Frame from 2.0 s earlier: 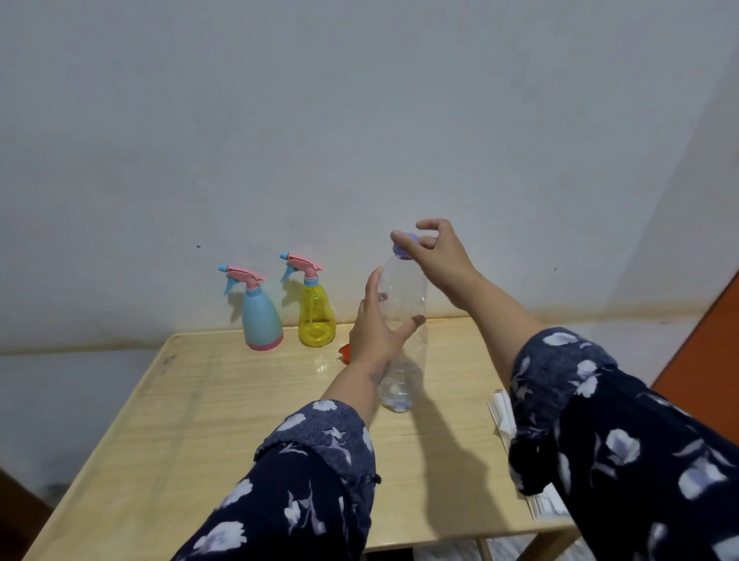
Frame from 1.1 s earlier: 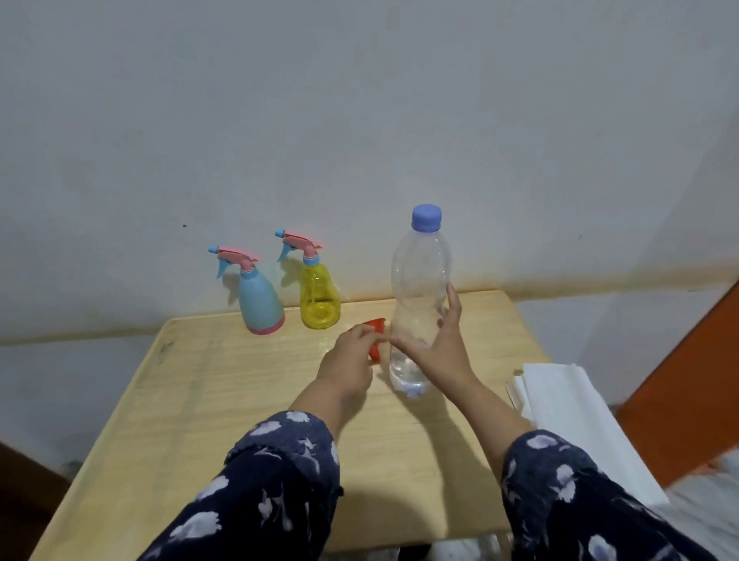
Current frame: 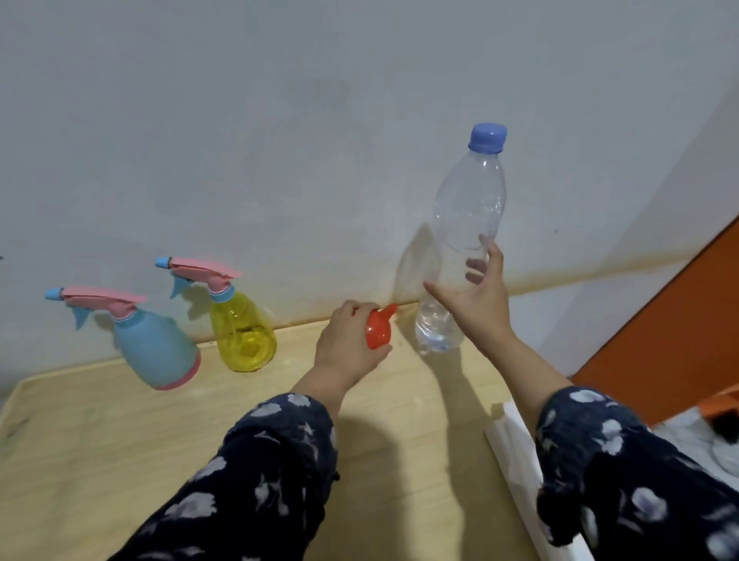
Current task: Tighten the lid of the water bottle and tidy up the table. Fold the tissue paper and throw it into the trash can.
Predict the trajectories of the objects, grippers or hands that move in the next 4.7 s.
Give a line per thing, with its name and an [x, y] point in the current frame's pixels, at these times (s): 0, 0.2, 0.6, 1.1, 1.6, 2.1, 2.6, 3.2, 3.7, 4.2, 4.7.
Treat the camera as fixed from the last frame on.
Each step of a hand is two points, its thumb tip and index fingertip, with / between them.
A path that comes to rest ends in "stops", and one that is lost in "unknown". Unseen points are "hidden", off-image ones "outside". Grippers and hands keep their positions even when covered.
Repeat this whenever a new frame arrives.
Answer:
clear plastic water bottle with blue cap: [462, 239] [472, 226] [474, 224] [473, 236] stops
small red funnel: [378, 326] [399, 323] stops
white tissue sheet: [525, 451] [525, 451] [525, 451] [525, 451] [525, 451] [551, 458] [572, 476] [597, 474] [596, 476] [386, 416] [229, 381]
left hand: [391, 344]/[378, 305] [420, 330]/[389, 303] [424, 334]/[394, 305] [420, 355]/[388, 319] [513, 471]/[501, 428] [534, 490]/[519, 445] [534, 490]/[519, 443] [554, 500]/[524, 438] [530, 420]/[513, 372] [285, 403]/[252, 334] [83, 401]/[77, 365]
right hand: [425, 285]/[479, 236] [437, 272]/[483, 227] [440, 274]/[484, 229] [461, 323]/[519, 270] [587, 491]/[593, 463] [559, 523]/[568, 520] [667, 513]/[636, 489] [702, 498]/[691, 434] [645, 467]/[583, 396] [380, 417]/[305, 359] [220, 358]/[173, 365]

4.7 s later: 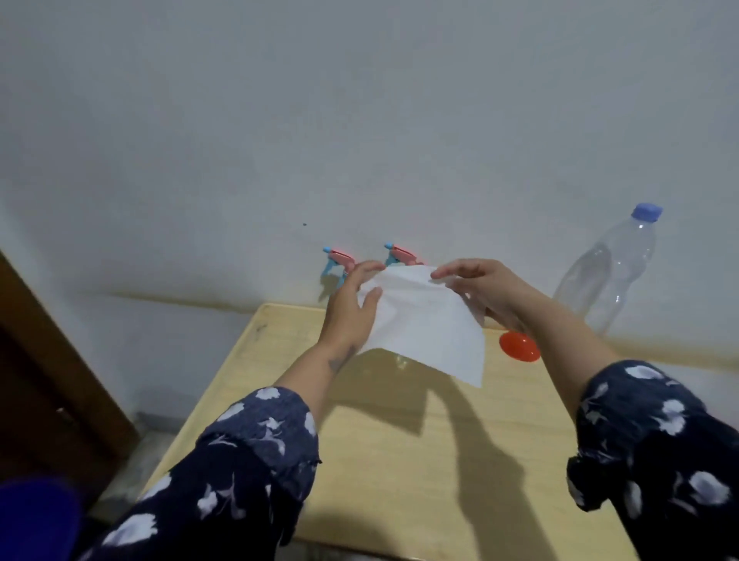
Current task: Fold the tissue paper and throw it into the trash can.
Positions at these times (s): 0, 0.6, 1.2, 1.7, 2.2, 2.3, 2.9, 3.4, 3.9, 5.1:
white tissue sheet: [421, 318] [354, 376] [336, 375] [338, 373] [330, 402] [326, 411] [326, 415] [322, 438] [312, 497] [377, 447]
left hand: [377, 288]/[386, 267] [312, 357]/[322, 333] [318, 357]/[312, 330] [329, 373]/[325, 342] [312, 415]/[313, 382] [309, 428]/[309, 393] [316, 434]/[314, 396] [298, 452]/[314, 422] [285, 527]/[302, 486] [350, 458]/[357, 438]
right hand: [452, 284]/[432, 278] [404, 346]/[392, 335] [355, 367]/[366, 342] [351, 365]/[362, 345] [349, 408]/[352, 387] [346, 421]/[350, 398] [333, 432]/[344, 404] [342, 457]/[338, 432] [339, 533]/[332, 502] [405, 468]/[398, 444]

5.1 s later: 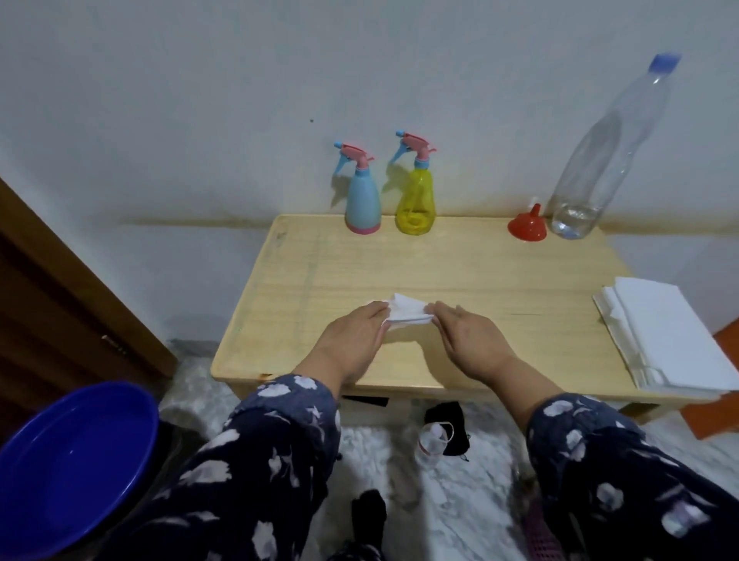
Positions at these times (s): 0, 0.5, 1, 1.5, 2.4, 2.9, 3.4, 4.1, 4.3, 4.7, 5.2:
white tissue sheet: [408, 311] [442, 233] [434, 244] [437, 258] [442, 283] [443, 299] [457, 347] [486, 372] [506, 331] [508, 262] [501, 236]
left hand: [387, 318]/[389, 307] [427, 238]/[430, 227] [417, 258]/[415, 253] [419, 271]/[418, 266] [440, 300]/[428, 273] [426, 308]/[426, 290] [441, 360]/[434, 337] [462, 372]/[453, 361] [478, 329]/[472, 305] [487, 257]/[483, 243] [488, 237]/[481, 226]
right hand: [436, 319]/[426, 305] [476, 238]/[462, 223] [454, 249]/[449, 237] [461, 270]/[450, 258] [461, 288]/[452, 268] [466, 307]/[454, 292] [489, 357]/[470, 343] [503, 385]/[494, 373] [530, 341]/[519, 325] [534, 256]/[524, 247] [522, 240]/[511, 235]

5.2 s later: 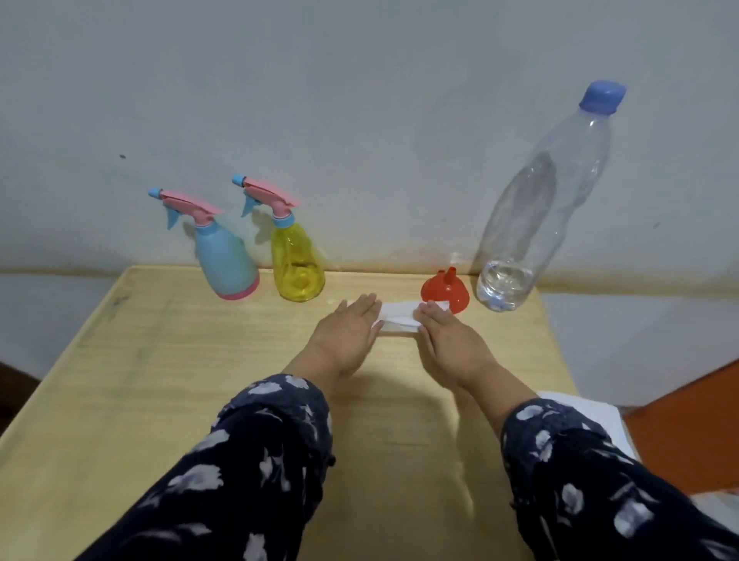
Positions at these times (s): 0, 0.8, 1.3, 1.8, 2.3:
white tissue sheet: [400, 315] [400, 337] [393, 414] [382, 548] outside
left hand: [378, 319]/[377, 296] [381, 347]/[378, 318] [368, 426]/[372, 388] outside/[358, 512] outside
right hand: [422, 325]/[416, 311] [429, 350]/[416, 324] [427, 437]/[414, 403] outside/[409, 525] outside

